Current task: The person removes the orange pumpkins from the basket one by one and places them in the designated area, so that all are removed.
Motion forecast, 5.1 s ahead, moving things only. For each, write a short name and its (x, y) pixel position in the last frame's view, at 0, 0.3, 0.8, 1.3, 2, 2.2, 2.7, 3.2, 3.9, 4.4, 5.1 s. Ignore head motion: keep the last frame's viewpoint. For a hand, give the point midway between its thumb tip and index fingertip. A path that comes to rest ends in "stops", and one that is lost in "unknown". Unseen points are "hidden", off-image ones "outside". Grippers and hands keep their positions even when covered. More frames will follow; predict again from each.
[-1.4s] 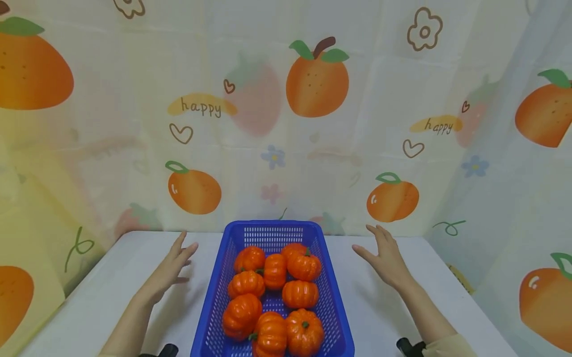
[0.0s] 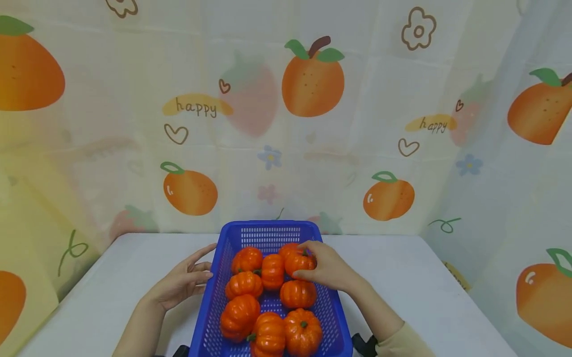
small orange pumpkin: (299, 265) (298, 265) (296, 266) (297, 255) (322, 233) (333, 232) (343, 233) (355, 238) (353, 247) stops
right hand: (291, 260) (289, 264) (284, 267) (287, 253) (316, 230) (327, 230) (337, 232) (349, 237) (349, 248) (352, 250) (356, 243)

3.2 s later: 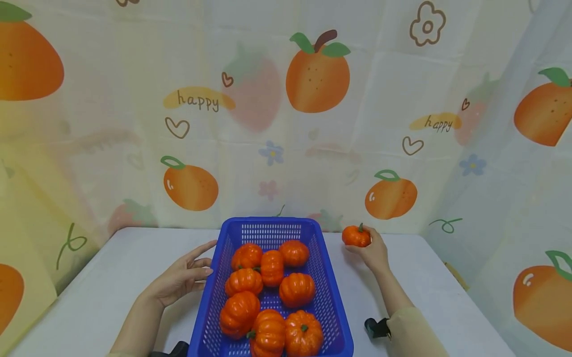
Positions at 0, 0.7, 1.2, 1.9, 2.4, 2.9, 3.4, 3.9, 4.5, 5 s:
right hand: (350, 235) (350, 246) (353, 248) (357, 241) (358, 229) (333, 228) (300, 248) (283, 272) (284, 286) (286, 290)

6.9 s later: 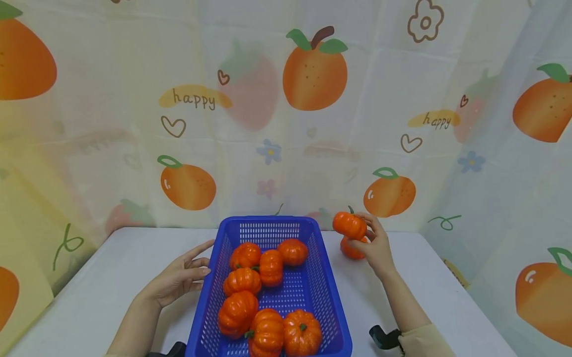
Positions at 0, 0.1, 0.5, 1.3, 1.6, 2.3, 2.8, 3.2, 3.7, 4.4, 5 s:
small orange pumpkin: (349, 225) (355, 225) (376, 229) (393, 240) (390, 245) (385, 245) stops
right hand: (346, 226) (351, 226) (369, 226) (388, 241) (385, 246) (383, 247) (391, 239) (386, 232) (370, 226) (331, 239) (290, 273)

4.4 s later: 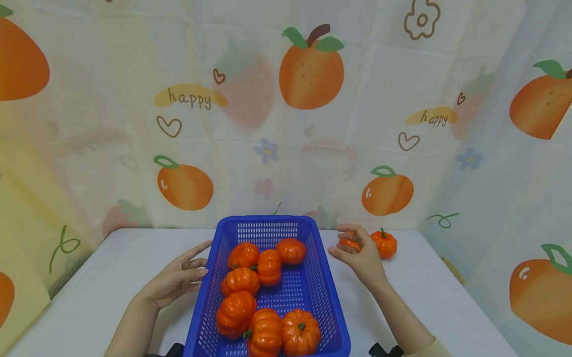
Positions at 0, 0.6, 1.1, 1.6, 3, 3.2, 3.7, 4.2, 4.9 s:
small orange pumpkin: (264, 333) (264, 333) (264, 333) (265, 334) (266, 333) (267, 331) (277, 299) (296, 271) (318, 248)
right hand: (329, 238) (288, 272) (265, 304) (258, 326) (264, 337) (264, 334) (278, 299) (295, 267) (319, 243)

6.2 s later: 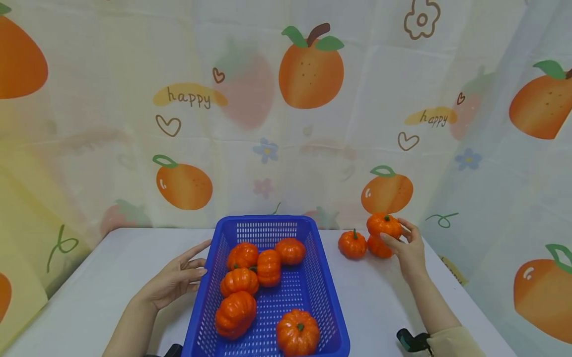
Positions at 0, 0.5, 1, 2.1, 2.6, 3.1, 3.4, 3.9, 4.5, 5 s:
small orange pumpkin: (383, 227) (400, 229) (417, 240) (413, 250) stops
right hand: (383, 224) (401, 228) (417, 240) (419, 253) (418, 253) (420, 244) (403, 234) (366, 229) (324, 240) (290, 271)

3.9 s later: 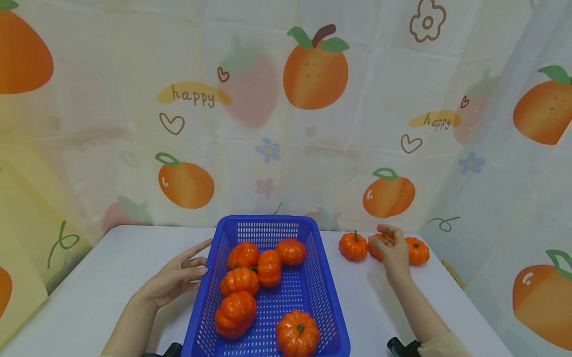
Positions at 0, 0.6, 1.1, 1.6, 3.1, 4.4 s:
small orange pumpkin: (298, 334) (298, 334) (298, 334) (298, 334) (290, 327) (288, 275)
right hand: (367, 231) (325, 241) (291, 272) (275, 313) (279, 327) (283, 269)

